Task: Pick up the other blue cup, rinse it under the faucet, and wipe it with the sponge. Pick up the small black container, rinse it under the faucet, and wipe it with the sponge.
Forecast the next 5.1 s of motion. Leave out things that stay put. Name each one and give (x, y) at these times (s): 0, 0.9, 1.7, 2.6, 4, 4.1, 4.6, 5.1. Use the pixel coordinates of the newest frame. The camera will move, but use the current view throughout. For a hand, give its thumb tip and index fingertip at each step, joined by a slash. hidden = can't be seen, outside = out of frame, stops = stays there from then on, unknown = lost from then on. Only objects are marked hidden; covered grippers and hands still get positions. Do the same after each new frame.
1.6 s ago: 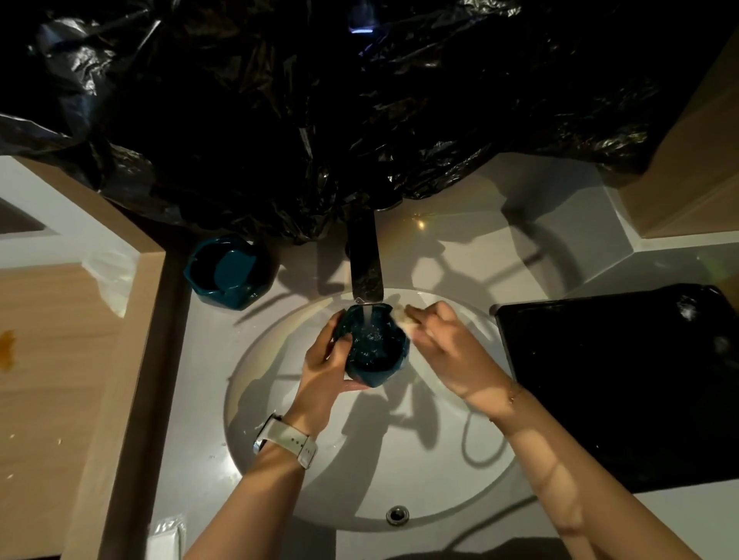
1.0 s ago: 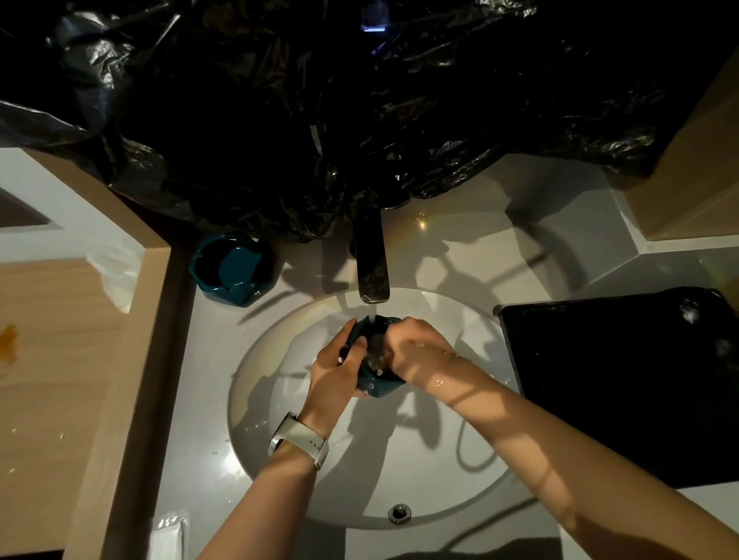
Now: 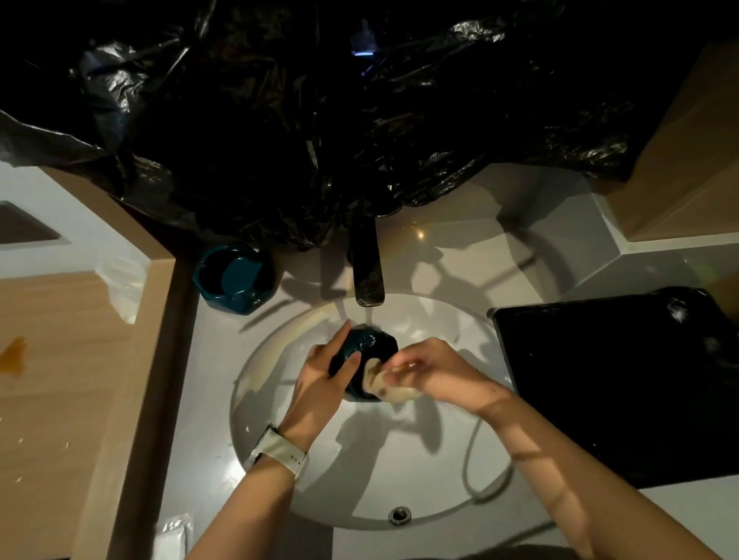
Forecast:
dark teal faceted cup: (365, 359) (392, 381) (424, 249) (412, 244) stops
small round black container: (678, 308) (678, 308) (678, 308) (678, 308) (418, 330) (396, 332) (365, 329) (368, 336)
cream sponge cloth: (388, 383) (485, 395) (533, 331) (658, 370) (535, 354) (501, 353) (452, 361) (455, 363)
left hand: (359, 350)/(349, 317) (382, 361)/(385, 314) (415, 252)/(405, 258) (606, 315)/(618, 315) (408, 339)/(407, 337) (389, 340)/(386, 339) (358, 336)/(360, 331) (357, 347)/(357, 336)
right hand: (385, 381)/(380, 375) (487, 366)/(489, 365) (512, 329)/(528, 314) (675, 367)/(669, 357) (531, 322)/(521, 331) (508, 318)/(488, 343) (474, 323)/(447, 333) (469, 338)/(456, 369)

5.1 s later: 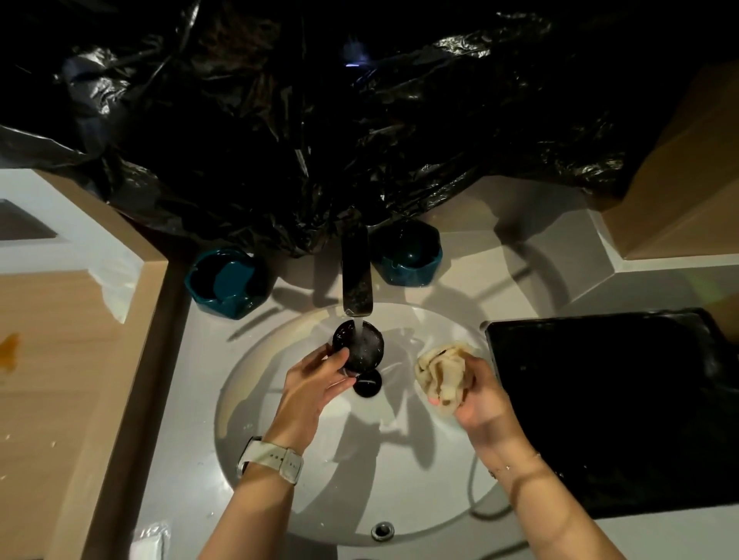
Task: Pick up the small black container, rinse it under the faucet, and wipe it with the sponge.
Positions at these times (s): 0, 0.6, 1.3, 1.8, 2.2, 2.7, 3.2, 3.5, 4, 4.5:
small round black container: (358, 345) (359, 350) (358, 356) (363, 355) (359, 350) (366, 352) (357, 352) (351, 355) (371, 333) (368, 359)
cream sponge cloth: (443, 376) (406, 357) (361, 342) (366, 347) (363, 343) (378, 345) (392, 325) (388, 336) (393, 334) (386, 338)
left hand: (346, 356)/(347, 344) (348, 352)/(353, 346) (349, 342)/(366, 348) (352, 335)/(368, 345) (349, 328)/(364, 338) (353, 341)/(371, 345) (343, 346)/(359, 346) (337, 348)/(354, 349) (357, 329)/(367, 330) (362, 328)/(366, 332)
right hand: (459, 352)/(444, 383) (405, 350)/(406, 349) (378, 345)/(358, 355) (373, 351)/(369, 352) (378, 344)/(368, 349) (384, 332)/(380, 345) (422, 307)/(410, 315) (385, 323)/(406, 317) (379, 338)/(381, 352) (379, 336)/(386, 330)

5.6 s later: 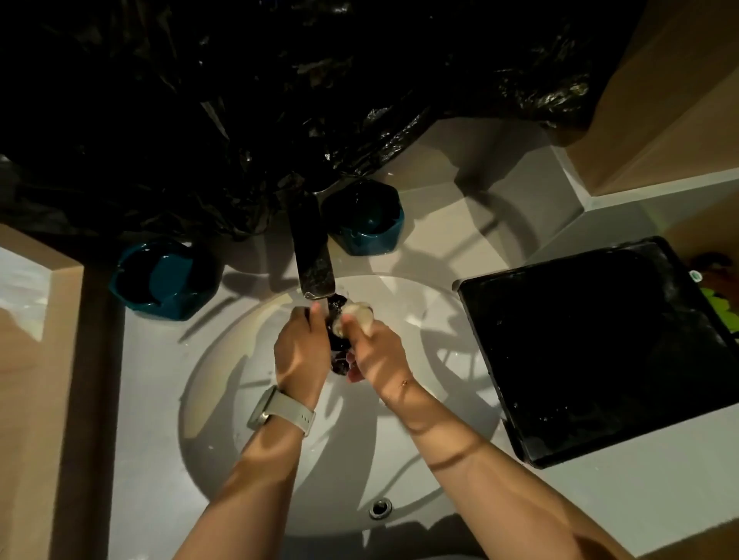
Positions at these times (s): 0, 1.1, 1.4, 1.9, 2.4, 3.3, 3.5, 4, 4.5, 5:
small round black container: (334, 323) (341, 332) (342, 334) (337, 338) (346, 312) (341, 322) (347, 323) (346, 345) (324, 334) (334, 340)
cream sponge cloth: (354, 319) (361, 317) (364, 326) (352, 320) (363, 314) (386, 308) (388, 312) (363, 314) (348, 337) (342, 311)
left hand: (308, 304)/(317, 322) (325, 307)/(335, 318) (324, 310)/(332, 320) (314, 299)/(333, 323) (323, 286)/(337, 306) (336, 308)/(334, 327) (320, 313)/(342, 308) (321, 328)/(343, 326) (305, 324)/(324, 320) (321, 322)/(329, 339)
right hand: (346, 313)/(345, 336) (345, 299)/(353, 316) (353, 314)/(346, 339) (348, 303)/(349, 316) (356, 306)/(349, 319) (386, 297)/(377, 293) (370, 322)/(378, 307) (357, 320)/(353, 317) (351, 345)/(346, 337) (333, 310)/(327, 307)

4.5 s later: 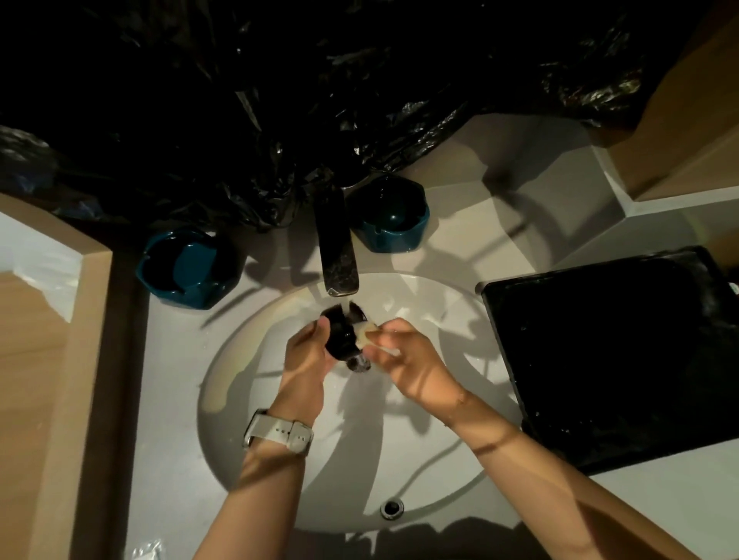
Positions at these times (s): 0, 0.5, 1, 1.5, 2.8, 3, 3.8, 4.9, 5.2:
small round black container: (343, 330) (353, 337) (356, 333) (347, 319) (354, 316) (354, 319) (354, 340) (343, 333) (346, 318)
cream sponge cloth: (367, 335) (363, 308) (362, 325) (362, 342) (380, 338) (382, 334) (353, 322) (372, 328) (386, 295)
left hand: (325, 319)/(343, 316) (341, 318)/(348, 336) (343, 317)/(355, 328) (343, 308)/(350, 317) (354, 330)/(362, 333) (339, 329)/(338, 312) (341, 316)/(361, 320) (335, 324)/(340, 311) (358, 325)/(353, 300)
right hand: (370, 343)/(365, 335) (353, 307)/(347, 303) (355, 294)/(348, 297) (360, 322)/(342, 322) (359, 303)/(364, 311) (372, 315)/(372, 308) (361, 336)/(355, 321) (375, 330)/(370, 326) (370, 287)/(374, 282)

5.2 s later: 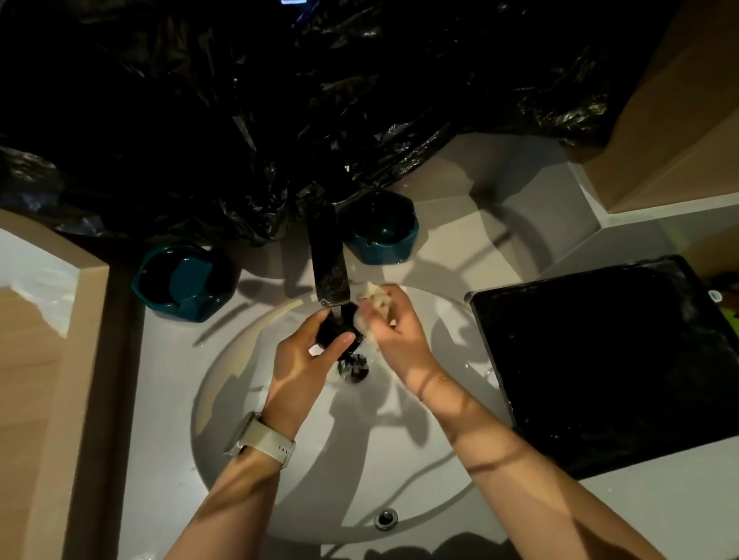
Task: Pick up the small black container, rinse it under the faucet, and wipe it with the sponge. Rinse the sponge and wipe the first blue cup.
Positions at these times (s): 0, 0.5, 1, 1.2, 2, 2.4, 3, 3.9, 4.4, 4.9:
small round black container: (338, 328) (326, 336) (318, 331) (334, 325) (321, 332) (352, 349) (408, 323) (456, 234) (448, 231) (448, 231)
cream sponge cloth: (376, 305) (350, 308) (357, 368) (394, 359) (380, 277) (455, 383) (500, 390) (521, 341) (443, 352) (367, 341)
left hand: (350, 335)/(345, 310) (340, 339)/(340, 315) (301, 339)/(308, 315) (338, 340)/(332, 311) (312, 338)/(307, 317) (327, 347)/(343, 344) (424, 349)/(420, 309) (460, 234)/(446, 238) (451, 376)/(443, 352) (391, 374)/(376, 346)
right hand: (361, 298)/(364, 293) (328, 303)/(324, 293) (350, 314)/(336, 334) (386, 311)/(375, 329) (357, 217)/(361, 246) (439, 335)/(436, 367) (485, 339)/(493, 371) (516, 303)/(510, 325) (448, 333)/(445, 331) (395, 302)/(384, 309)

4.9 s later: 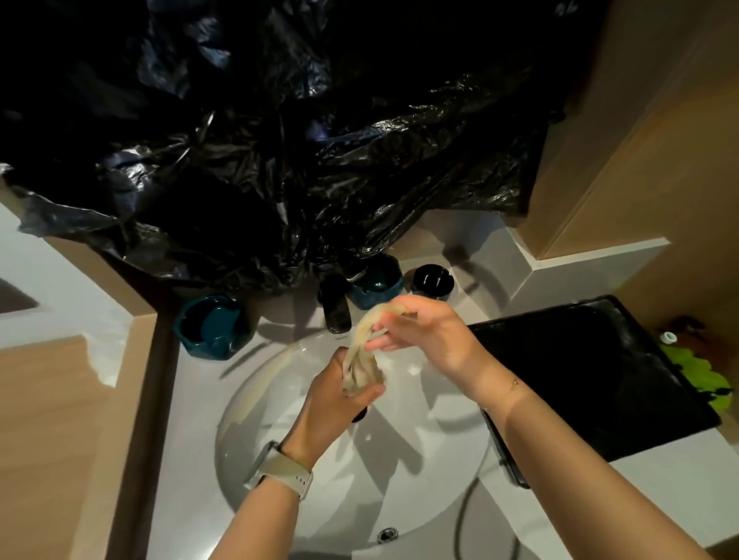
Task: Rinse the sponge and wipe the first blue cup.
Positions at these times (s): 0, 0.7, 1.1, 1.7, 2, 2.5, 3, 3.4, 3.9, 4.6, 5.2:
cream sponge cloth: (365, 352) (376, 372) (349, 410) (338, 404) (363, 435) (358, 410) (365, 419) (353, 416) (347, 424) (352, 414) (338, 439)
left hand: (385, 384)/(372, 363) (381, 366)/(380, 345) (340, 428)/(347, 394) (326, 407)/(332, 400) (337, 383)/(328, 389) (385, 450)/(379, 401) (375, 446)/(363, 441) (349, 411)/(344, 410) (344, 422)/(338, 422) (333, 411)/(334, 400) (321, 415)/(323, 414)
right hand: (384, 315)/(376, 323) (348, 409)/(367, 344) (362, 388)/(355, 379) (342, 425)/(342, 423) (330, 419)/(355, 404) (365, 410)/(368, 413) (383, 440)/(359, 407) (362, 431)/(367, 426) (343, 452)/(360, 430) (373, 404)/(365, 404) (340, 421)/(347, 431)

